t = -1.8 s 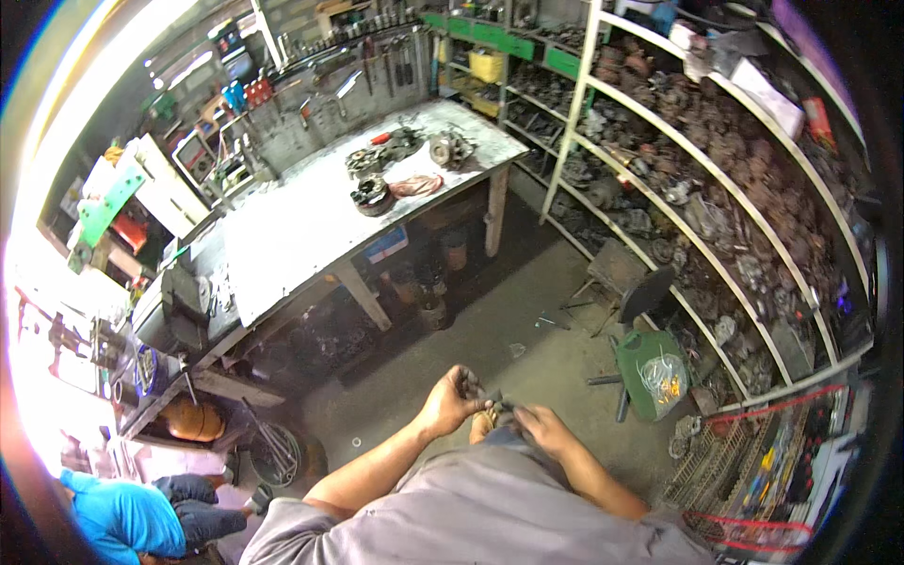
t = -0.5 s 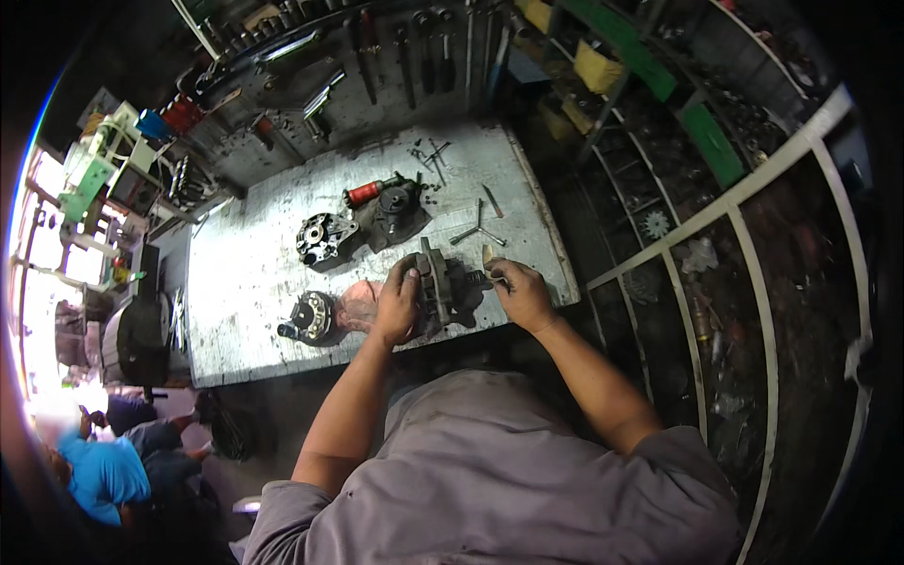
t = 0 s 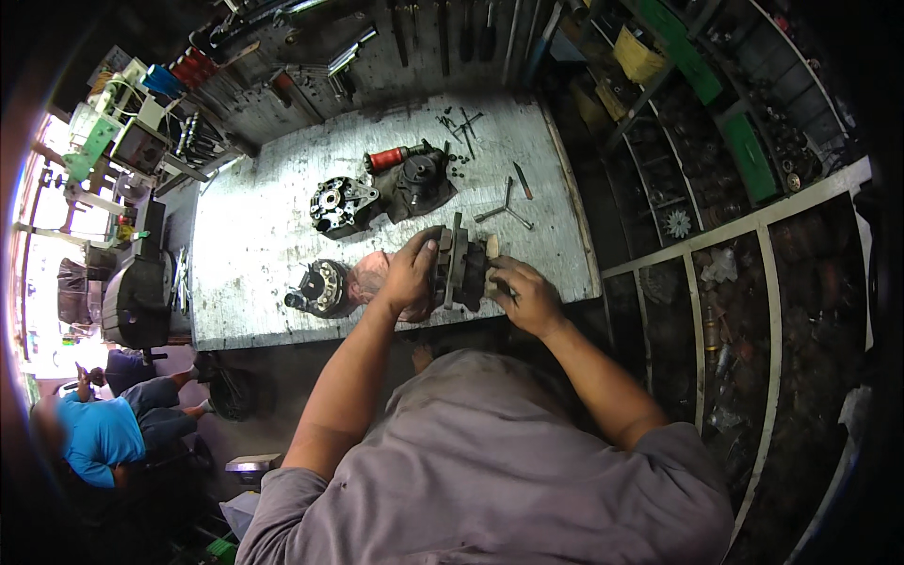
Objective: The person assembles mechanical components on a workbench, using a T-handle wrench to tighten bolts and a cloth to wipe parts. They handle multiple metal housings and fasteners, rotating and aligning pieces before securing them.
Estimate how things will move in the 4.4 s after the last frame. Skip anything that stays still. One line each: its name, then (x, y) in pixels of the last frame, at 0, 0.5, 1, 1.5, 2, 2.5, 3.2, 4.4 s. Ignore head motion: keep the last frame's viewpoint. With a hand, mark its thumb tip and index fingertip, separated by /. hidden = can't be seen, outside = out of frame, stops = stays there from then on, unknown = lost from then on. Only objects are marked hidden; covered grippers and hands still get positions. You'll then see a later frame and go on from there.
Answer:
alternator housing with rotor shaft: (456, 267) (455, 262) (458, 267) (443, 266) (438, 265) (437, 267) stops
strip of sandpaper: (494, 254) (498, 263) (501, 270) (536, 257) (506, 332) (488, 331) (482, 329) (489, 261)
left hand: (432, 243)/(437, 229) (439, 238)/(443, 226) (429, 241)/(432, 233) (406, 257)/(410, 250) (414, 258)/(417, 249) unknown
right hand: (487, 296)/(490, 269) (495, 283)/(500, 255) (494, 278)/(502, 255) (524, 268)/(529, 252) (501, 355)/(499, 322) (471, 348)/(481, 311) (464, 344)/(476, 307) (496, 271)/(499, 258)

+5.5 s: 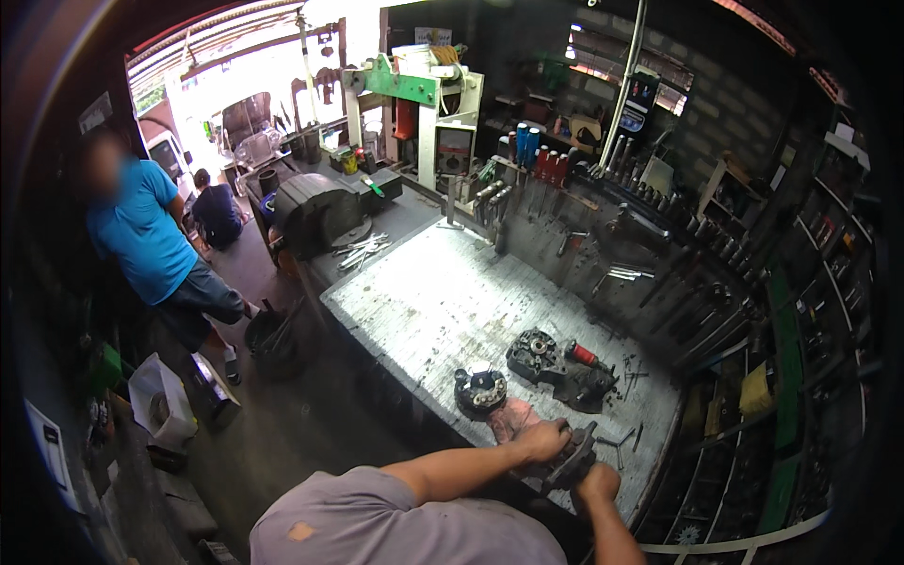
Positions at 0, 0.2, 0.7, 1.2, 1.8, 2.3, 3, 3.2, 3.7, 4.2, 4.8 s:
left hand: (566, 432)/(563, 427) (564, 442)/(567, 431) (569, 436)/(564, 431) (569, 432)/(562, 428) (556, 448)/(564, 430) (553, 443)/(555, 429) (561, 431)/(565, 420) (557, 432)/(556, 421) (556, 427)/(552, 423) (556, 428)/(551, 425) (551, 426)/(542, 425)
right hand: (574, 477)/(590, 476) (563, 488)/(569, 485) (576, 479)/(588, 475) (578, 472)/(592, 469) (567, 488)/(567, 484) (575, 485)/(574, 483) (576, 483)/(578, 479) (580, 477)/(588, 476) (577, 476)/(582, 472) (573, 500)/(596, 489) (570, 491)/(586, 486)

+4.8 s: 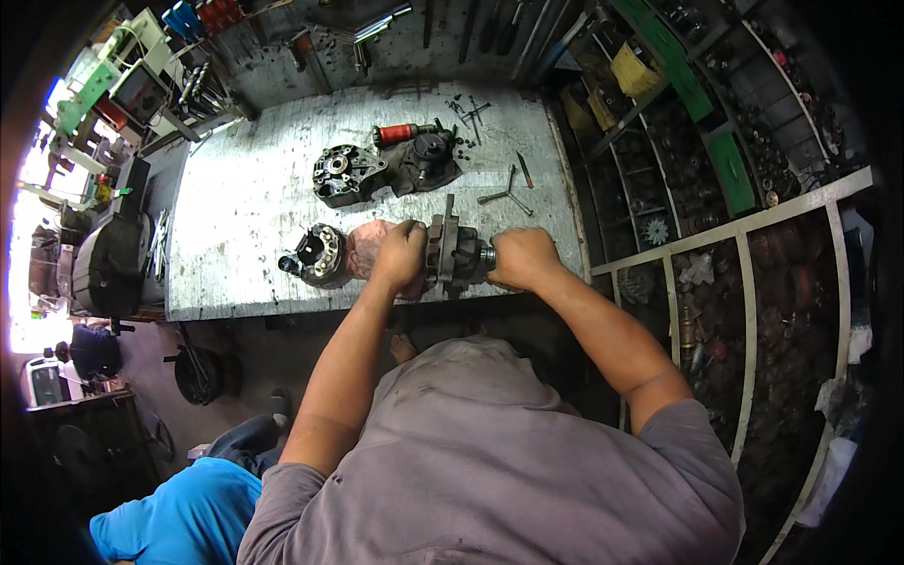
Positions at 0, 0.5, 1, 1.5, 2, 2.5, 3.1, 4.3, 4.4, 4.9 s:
strip of sandpaper: hidden hidden (535, 217) (519, 192) (529, 175) (501, 232) (487, 231) hidden hidden hidden
left hand: (420, 226)/(416, 229) (434, 234)/(434, 222) (413, 220)/(416, 222) (411, 223)/(410, 221) (413, 223)/(414, 223) (412, 224)/(416, 225) (419, 220)/(422, 222) (436, 218)/(434, 216) (438, 224)/(435, 212) (432, 229)/(427, 221)
right hand: (497, 273)/(508, 256) (491, 282)/(498, 277) (515, 245)/(525, 199) (531, 210)/(540, 186) (538, 185)/(539, 181) (498, 237)/(500, 229) (488, 256)/(485, 238) (495, 269)/(499, 265) (491, 270)/(495, 269) (492, 264)/(498, 257)

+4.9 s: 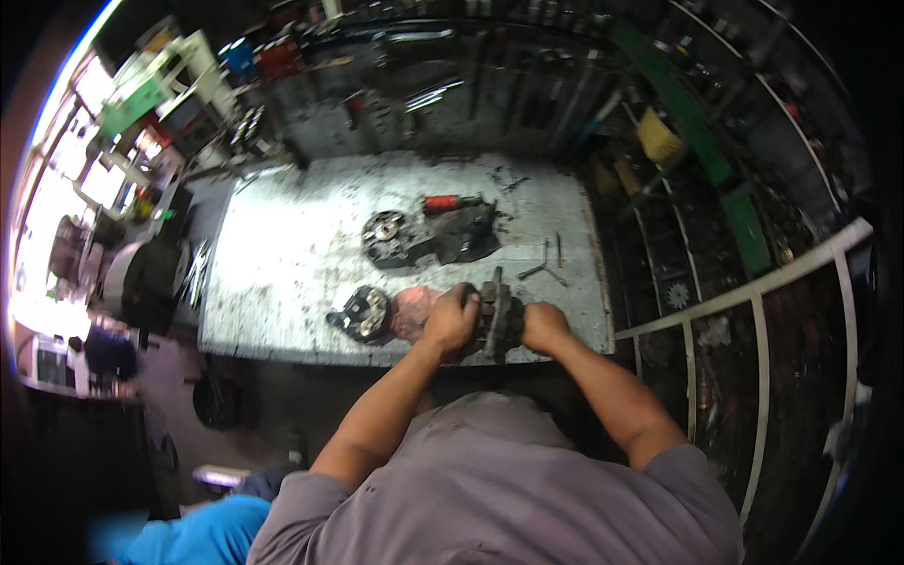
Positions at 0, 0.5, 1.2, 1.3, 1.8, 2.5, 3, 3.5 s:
left hand: (471, 297)/(466, 289) (470, 302)/(466, 288) (462, 282)/(452, 287) (464, 291)/(456, 287) (458, 307)/(456, 296) (455, 300)/(449, 298) (461, 291)/(453, 290) (466, 295)/(458, 274)
right hand: (523, 332)/(530, 325) (527, 324)/(529, 321) (524, 300)/(526, 301) (525, 300)/(525, 299) (523, 326)/(524, 328) (518, 318)/(517, 316) (533, 336)/(543, 308) (516, 326)/(517, 321)

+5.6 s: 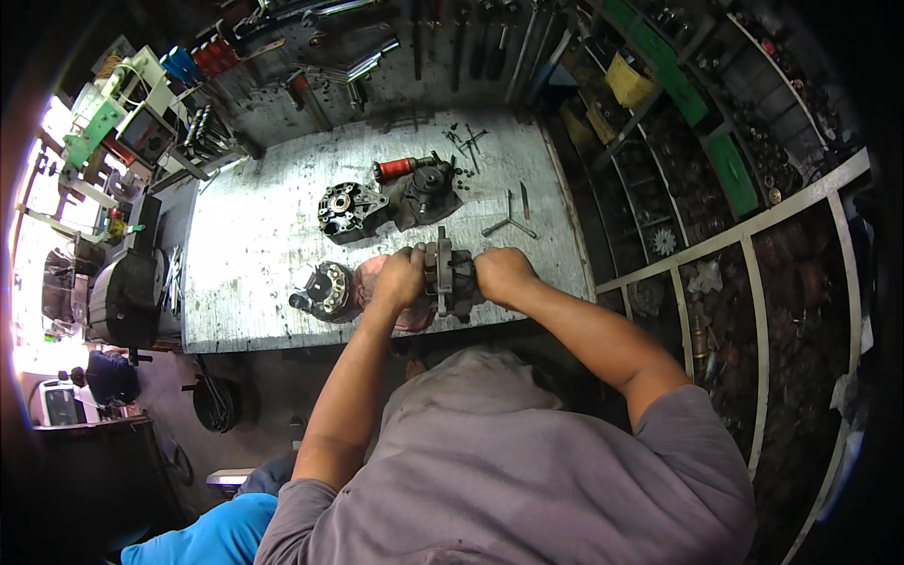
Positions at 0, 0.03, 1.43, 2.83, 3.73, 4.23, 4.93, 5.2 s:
pink rag: (371, 282) (371, 282) (371, 282) (500, 145) (474, 276) (550, 254) (507, 299) (493, 272)
left hand: (418, 249)/(414, 255) (419, 250)/(416, 254) (414, 251)/(413, 252) (426, 253)/(425, 247) (406, 252)/(409, 251) (419, 257)/(419, 249) (418, 269)/(417, 253) (422, 277)/(419, 256)
right hand: (489, 278)/(490, 271) (488, 278)/(489, 273) (490, 277)/(488, 255) (534, 143)/(512, 130) (478, 289)/(486, 278) (547, 233)/(537, 236) (484, 281)/(476, 276) (503, 292)/(491, 283)

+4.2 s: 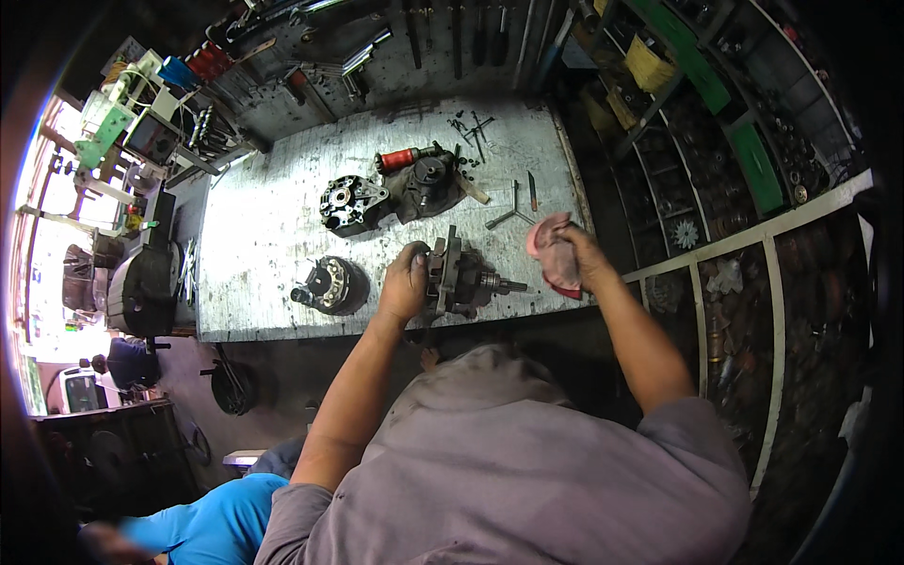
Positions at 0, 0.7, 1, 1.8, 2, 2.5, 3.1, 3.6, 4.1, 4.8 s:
pink rag: (555, 254) (509, 300) (490, 276) (496, 288) (499, 281) (552, 274) stops
thin scraper blade with orange end: (533, 191) (533, 191) (533, 191) (533, 191) (533, 191) (533, 191) (526, 189) (491, 287) (486, 276) (501, 302)
left hand: (420, 255)/(422, 247) (419, 267)/(419, 250) (422, 276)/(421, 254) (425, 286)/(424, 261) (431, 296)/(428, 266) (408, 300)/(399, 271) (417, 300)/(406, 275) stops
right hand: (555, 230)/(545, 233) (488, 280)/(481, 274) (504, 293)/(490, 285) (495, 282)/(499, 275) (503, 270)/(510, 269) (549, 210)/(558, 201) (538, 200)/(540, 194) (497, 310)/(506, 292) (486, 306)/(497, 290) (505, 326)/(512, 320)

